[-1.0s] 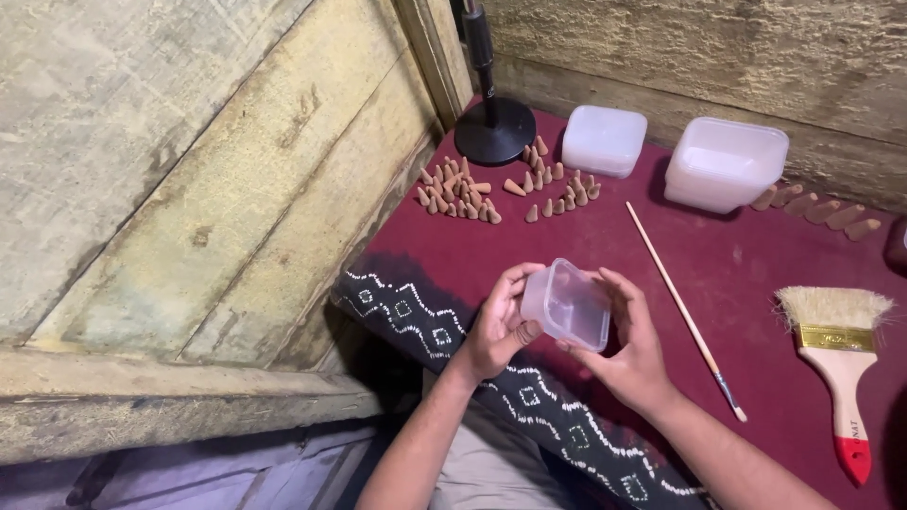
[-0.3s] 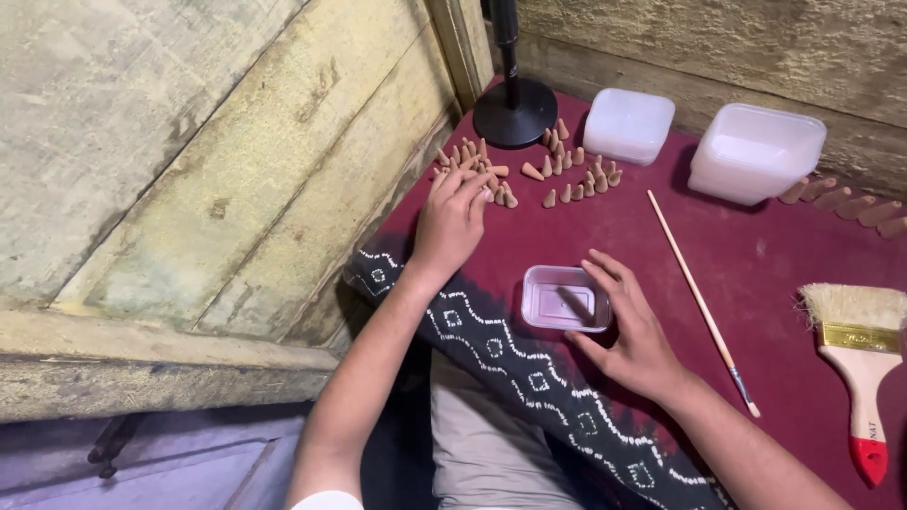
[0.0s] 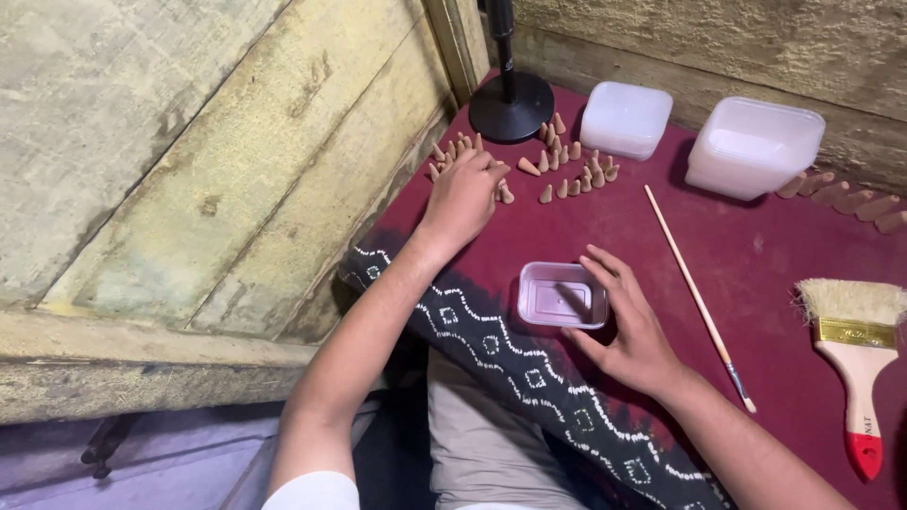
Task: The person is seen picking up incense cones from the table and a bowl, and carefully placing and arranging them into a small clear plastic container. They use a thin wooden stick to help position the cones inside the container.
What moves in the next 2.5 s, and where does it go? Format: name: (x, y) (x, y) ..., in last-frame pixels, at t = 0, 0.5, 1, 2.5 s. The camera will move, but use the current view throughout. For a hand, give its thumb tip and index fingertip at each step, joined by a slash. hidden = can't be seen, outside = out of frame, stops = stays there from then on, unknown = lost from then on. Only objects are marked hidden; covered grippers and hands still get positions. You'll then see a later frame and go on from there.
left hand: (495, 183)/(507, 176) (509, 180)/(504, 178) (497, 161)/(499, 174) (567, 297)/(570, 282)
right hand: (567, 331)/(580, 259) (567, 327)/(577, 258) (567, 330)/(576, 261) (565, 329)/(592, 243)

